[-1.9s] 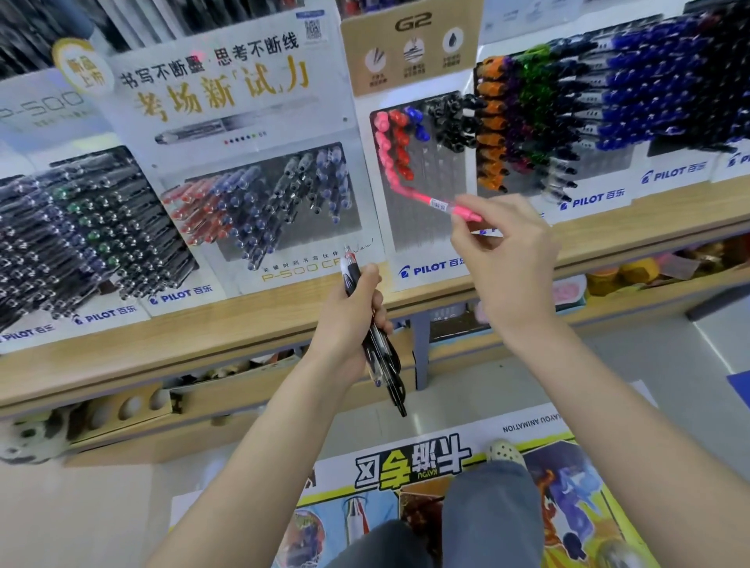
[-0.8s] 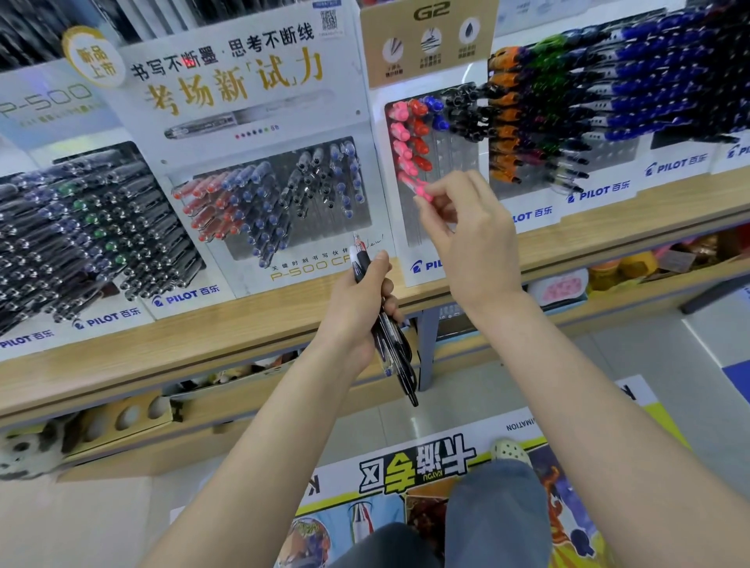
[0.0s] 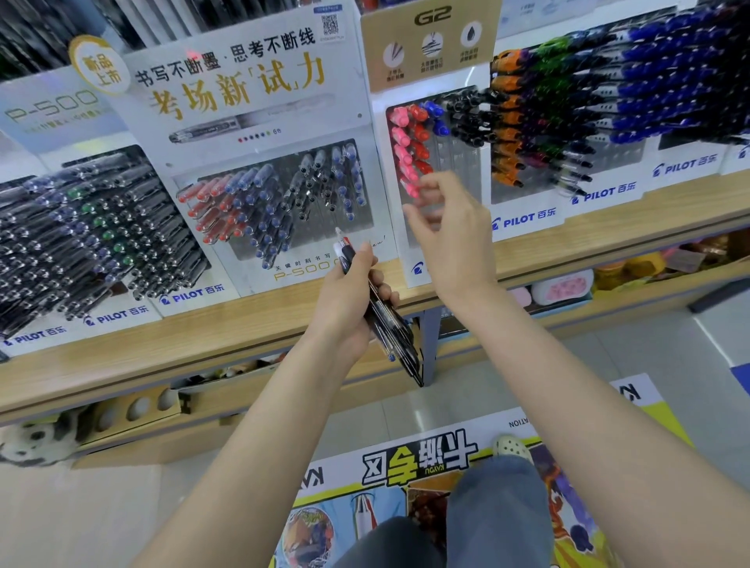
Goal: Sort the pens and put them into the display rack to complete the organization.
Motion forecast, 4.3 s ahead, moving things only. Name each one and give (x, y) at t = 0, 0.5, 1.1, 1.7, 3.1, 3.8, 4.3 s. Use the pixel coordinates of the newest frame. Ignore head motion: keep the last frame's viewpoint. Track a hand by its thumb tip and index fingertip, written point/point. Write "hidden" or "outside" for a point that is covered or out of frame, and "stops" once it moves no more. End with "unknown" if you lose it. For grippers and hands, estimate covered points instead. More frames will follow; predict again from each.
bunch of black, red and blue pens: (380, 310) (353, 300) (362, 330) (374, 344) (434, 303) (429, 306) (428, 306)
black retractable pen: hidden hidden (386, 276) (425, 270) (522, 168) (494, 154) (488, 148)
red pen: hidden hidden (357, 309) (375, 323) (432, 273) (430, 280) (428, 279)
left hand: (368, 242)/(377, 260) (329, 252)/(345, 267) (354, 268)/(360, 279) (371, 282)/(375, 292) (446, 248)/(444, 249) (433, 250)/(446, 256) (431, 246)/(444, 252)
right hand: (407, 202)/(416, 186) (374, 307)/(366, 315) (405, 292)/(409, 290) (441, 266)/(435, 255) (540, 181)/(538, 160) (494, 157)/(501, 140) (490, 155)/(495, 156)

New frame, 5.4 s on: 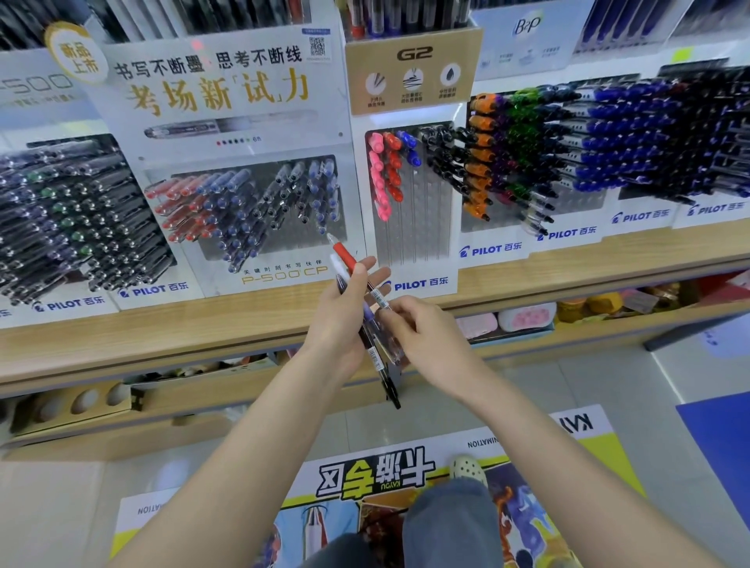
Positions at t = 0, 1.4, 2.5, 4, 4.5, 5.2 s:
red pen: (367, 285) (406, 215) (402, 210) stops
blue pen with pale barrel: hidden (354, 297) (353, 291) (333, 270) (348, 245) (341, 246)
black retractable pen: hidden hidden hidden (326, 369) (299, 351) (299, 350)
left hand: (360, 263)/(378, 258) (360, 301)/(362, 301) (358, 291)/(363, 297) (294, 325)/(310, 324) (289, 319)/(301, 312) (298, 314)/(309, 313)
right hand: (380, 305)/(375, 318) (404, 221)/(405, 210) (397, 205)/(402, 199) (342, 264)/(339, 260) (361, 257)/(356, 235) (350, 254)/(348, 236)

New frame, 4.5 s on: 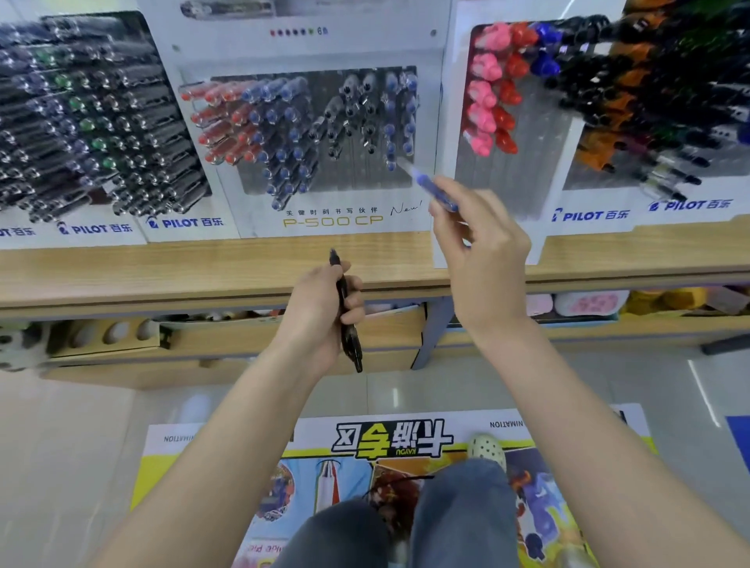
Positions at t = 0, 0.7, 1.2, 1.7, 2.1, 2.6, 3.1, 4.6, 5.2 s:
blue pen with pale barrel: (428, 185) (417, 187) (414, 170) (404, 165) (405, 161) (404, 162) (404, 162) hidden hidden
black retractable pen: (346, 312) (346, 309) (337, 306) (338, 288) (348, 293) (361, 283) (491, 241) (577, 119) (569, 113)
left hand: (337, 274)/(352, 267) (347, 268)/(360, 269) (340, 265)/(352, 265) (340, 248)/(352, 252) (337, 251)/(361, 251) (326, 257)/(339, 260) (424, 230)/(438, 230) (480, 122)/(508, 103) (481, 131)/(489, 121)
right hand: (441, 204)/(437, 174) (426, 199)/(425, 176) (417, 181)/(415, 159) (404, 173)/(414, 169) (407, 163)/(412, 156) (369, 256)/(368, 277) (513, 249)/(511, 245) (595, 129)/(603, 130) (568, 122)/(592, 114)

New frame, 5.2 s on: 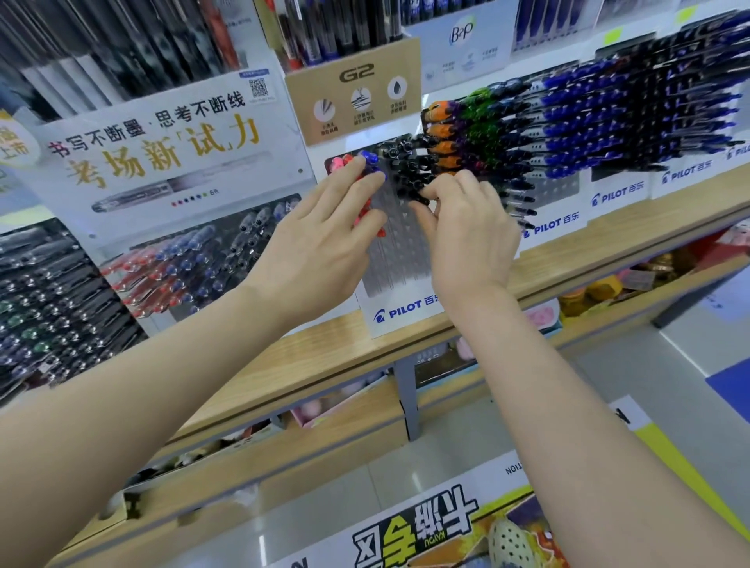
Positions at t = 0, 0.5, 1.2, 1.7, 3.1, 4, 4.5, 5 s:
left hand: (354, 230)/(359, 220) (323, 372)/(320, 374) outside unknown
right hand: (418, 204)/(431, 195) (437, 303)/(449, 293) (245, 550)/(252, 516) unknown

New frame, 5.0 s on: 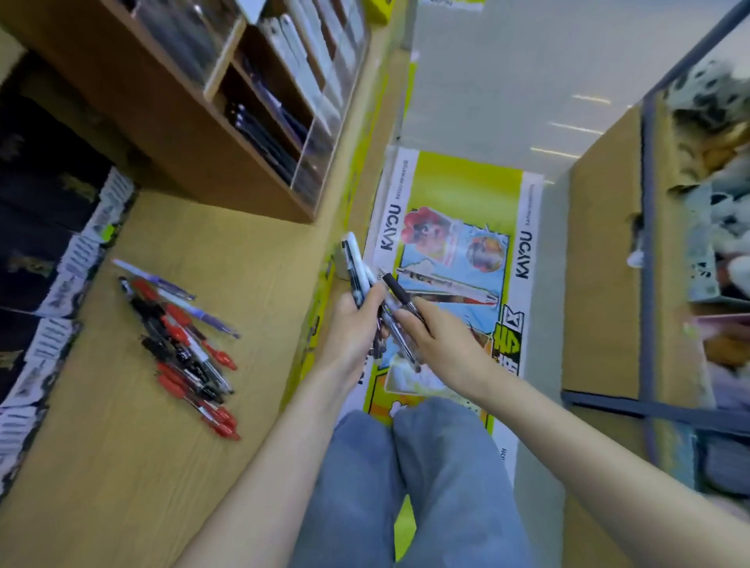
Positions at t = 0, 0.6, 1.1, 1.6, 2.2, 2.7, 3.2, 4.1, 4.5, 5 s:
bunch of blue and black pens: (370, 295) (575, 306) (731, 301) outside outside outside outside outside outside outside
black retractable pen: (408, 302) (603, 318) outside outside outside outside outside outside outside outside
left hand: (382, 281)/(388, 298) (606, 293)/(598, 308) outside outside outside outside outside outside outside outside
right hand: (395, 307)/(403, 330) (619, 331)/(615, 310) outside outside outside outside outside outside outside outside

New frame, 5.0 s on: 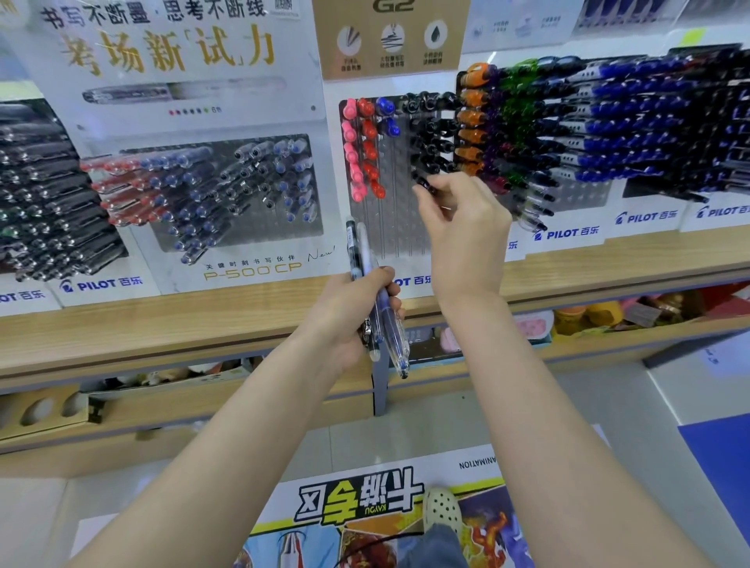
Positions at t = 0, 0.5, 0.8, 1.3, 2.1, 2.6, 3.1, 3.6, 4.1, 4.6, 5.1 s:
bunch of blue and black pens: (376, 300) (372, 304) (357, 303) (355, 314) (256, 342) (263, 344) (247, 336) (245, 332) (251, 336) (266, 332) (285, 340)
blue pen with pale barrel: hidden hidden hidden (376, 302) (326, 260) (309, 241) (294, 233) (290, 224) stops
blue pen with pale barrel: hidden hidden hidden hidden hidden hidden hidden hidden (256, 315) (276, 297) (338, 254)
left hand: (396, 271)/(394, 281) (394, 272)/(390, 282) (378, 266)/(375, 287) (357, 266)/(378, 297) (246, 293)/(264, 317) (254, 295)/(270, 316) (238, 286)/(254, 307) (236, 286)/(250, 304) (248, 290)/(269, 300) (267, 292)/(286, 295) (291, 303)/(292, 308)
right hand: (423, 186)/(429, 180) (424, 194)/(440, 186) (379, 306)/(382, 325) (397, 316)/(389, 328) (332, 271)/(326, 253) (317, 245)/(321, 265) (289, 240)/(301, 231) (287, 228)/(297, 222) (276, 244)/(299, 233) (280, 295)/(274, 298) (346, 264)/(349, 248)

